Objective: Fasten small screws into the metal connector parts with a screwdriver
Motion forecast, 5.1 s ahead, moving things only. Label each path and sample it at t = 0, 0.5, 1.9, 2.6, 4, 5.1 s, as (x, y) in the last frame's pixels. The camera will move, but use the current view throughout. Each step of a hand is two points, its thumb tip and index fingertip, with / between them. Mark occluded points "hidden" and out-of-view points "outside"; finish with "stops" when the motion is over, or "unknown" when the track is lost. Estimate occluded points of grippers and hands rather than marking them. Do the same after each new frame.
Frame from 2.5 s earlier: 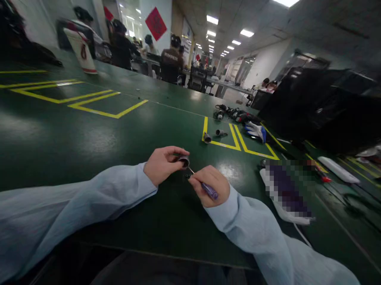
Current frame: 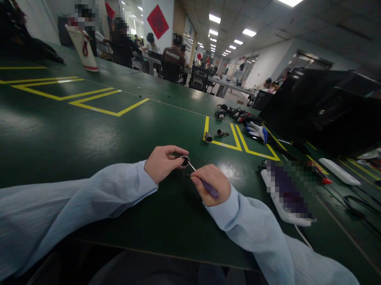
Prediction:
purple-handled screwdriver: (205, 184) (202, 188) (212, 174) (206, 186) (206, 187) (211, 135)
round metal connector: (183, 162) (183, 163) (186, 159) (186, 162) (185, 164) (135, 116)
left hand: (190, 160)/(189, 154) (189, 161)/(190, 155) (187, 161)/(187, 152) (187, 162)/(191, 156) (188, 163)/(192, 157) (138, 118)/(139, 109)
right hand: (194, 180)/(190, 181) (192, 183)/(187, 184) (203, 171)/(197, 175) (195, 182)/(190, 185) (196, 183)/(191, 187) (204, 138)/(206, 133)

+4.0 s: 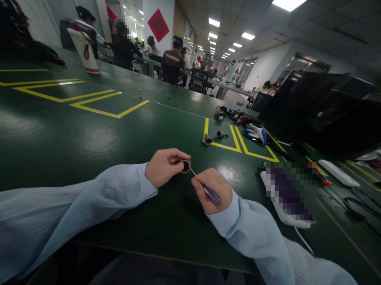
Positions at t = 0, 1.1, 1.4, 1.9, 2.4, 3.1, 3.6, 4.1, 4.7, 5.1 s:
purple-handled screwdriver: (206, 188) (210, 136) (212, 136) (197, 151) (206, 184) (212, 178) (218, 182) (216, 181) (215, 174) (211, 180)
round metal connector: (185, 165) (136, 118) stops
round metal connector: (208, 139) (209, 138) (209, 138) (198, 152) (189, 183) hidden hidden (179, 156) (175, 152) (180, 160)
left hand: (188, 165)/(192, 159) (138, 120)/(139, 111) (135, 117)/(138, 109) (179, 155)/(185, 145) (184, 184)/(190, 177) (185, 174)/(187, 176) (181, 167)/(187, 172) (177, 160)/(180, 151) (176, 160)/(183, 148) (182, 165)/(187, 153)
right hand: (196, 185)/(191, 189) (204, 140)/(206, 135) (204, 138)/(207, 134) (200, 156)/(196, 150) (201, 189)/(194, 184) (200, 175)/(197, 170) (210, 169)/(207, 184) (206, 170)/(204, 183) (209, 162)/(209, 175) (202, 175)/(199, 179)

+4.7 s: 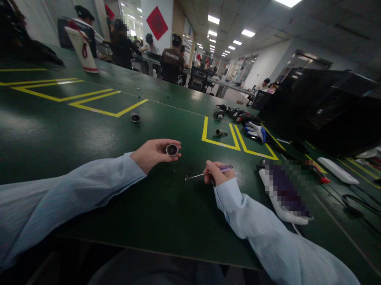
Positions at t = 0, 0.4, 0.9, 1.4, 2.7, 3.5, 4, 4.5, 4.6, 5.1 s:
purple-handled screwdriver: (212, 172) (208, 177) (203, 182) (201, 184) (196, 190) (209, 176) (210, 187) (208, 173) (206, 177) (199, 187)
round metal connector: (172, 150) (177, 158) (178, 160) (177, 160) (177, 161) (175, 159) (175, 159) (175, 159) stops
left hand: (173, 158)/(181, 146) (179, 163)/(185, 151) (182, 166)/(187, 153) (180, 165)/(186, 154) (181, 164)/(186, 154) (180, 160)/(184, 151) (180, 161)/(184, 152) (181, 161)/(184, 153) stops
right hand: (206, 160)/(206, 173) (199, 173)/(195, 176) (193, 178)/(189, 180) (192, 182)/(189, 184) (187, 186)/(183, 186) (201, 167)/(202, 180) (196, 180)/(202, 195) (202, 169)/(198, 174) (197, 174)/(193, 177) (189, 183)/(185, 184)

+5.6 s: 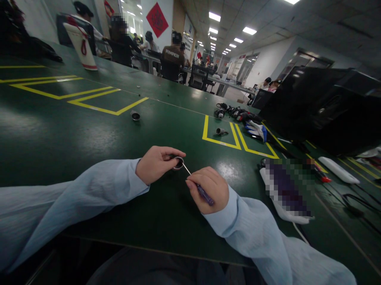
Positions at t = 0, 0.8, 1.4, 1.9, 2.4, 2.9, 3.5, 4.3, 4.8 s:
purple-handled screwdriver: (199, 188) (204, 175) (204, 176) (207, 175) (202, 180) (199, 186) (199, 186) (200, 189) (198, 185)
round metal connector: (177, 162) (174, 151) (178, 154) (180, 159) (180, 160) (178, 162) (179, 162) (171, 146) (114, 114)
left hand: (182, 161)/(186, 156) (179, 152)/(179, 145) (179, 156)/(182, 147) (182, 160)/(184, 152) (184, 160)/(186, 154) (182, 160)/(187, 155) (182, 160)/(187, 155) (174, 144)/(177, 138) (122, 116)/(115, 104)
right hand: (191, 185)/(186, 185) (194, 170)/(195, 180) (196, 167)/(195, 177) (198, 171)/(193, 174) (193, 176)/(189, 180) (189, 182)/(186, 184) stops

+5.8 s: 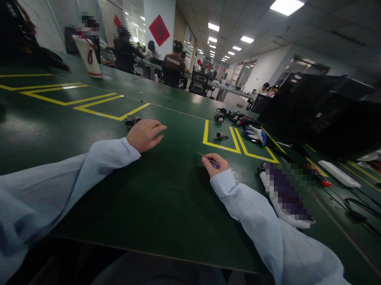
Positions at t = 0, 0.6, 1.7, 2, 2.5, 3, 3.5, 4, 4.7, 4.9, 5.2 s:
purple-handled screwdriver: (210, 161) (211, 161) (203, 188) (208, 180) (202, 191) (208, 181) (207, 175) (206, 177) (204, 187) (208, 179) (207, 176)
round metal connector: (138, 120) hidden (179, 169) (179, 172) (179, 172) (180, 172) (180, 170) (179, 170) (179, 171) (180, 171) (180, 166)
left hand: (164, 138)/(166, 129) (173, 137)/(166, 137) (186, 177)/(180, 173) (185, 179)/(181, 175) (185, 179)/(180, 175) (184, 179)/(181, 174) (185, 179)/(181, 173) (186, 177)/(180, 172) (186, 180)/(181, 174) (186, 180)/(181, 174) (187, 175)/(181, 171)
right hand: (203, 158)/(202, 160) (203, 157)/(203, 159) (195, 186)/(192, 188) (196, 177)/(194, 182) (193, 187)/(190, 191) (197, 177)/(195, 183) (202, 170)/(202, 174) (201, 172)/(201, 177) (194, 184)/(191, 189) (198, 174)/(199, 181) (201, 171)/(201, 177)

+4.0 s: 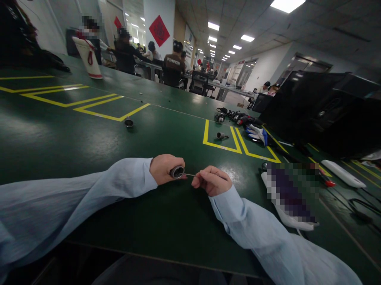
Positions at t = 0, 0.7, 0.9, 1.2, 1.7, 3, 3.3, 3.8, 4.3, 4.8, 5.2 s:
purple-handled screwdriver: (205, 178) (203, 189) (207, 181) (206, 178) (205, 182) (205, 177) (204, 175) (205, 176) (203, 175) (207, 180) (207, 178)
right hand: (200, 173)/(200, 179) (193, 186)/(189, 191) (197, 175)/(198, 183) (200, 173)/(200, 179) (195, 177)/(197, 185) (199, 173)/(197, 177) (199, 172)/(197, 176) (199, 172)/(196, 176) (201, 170)/(199, 174) (196, 176)/(195, 183) (197, 173)/(198, 180)

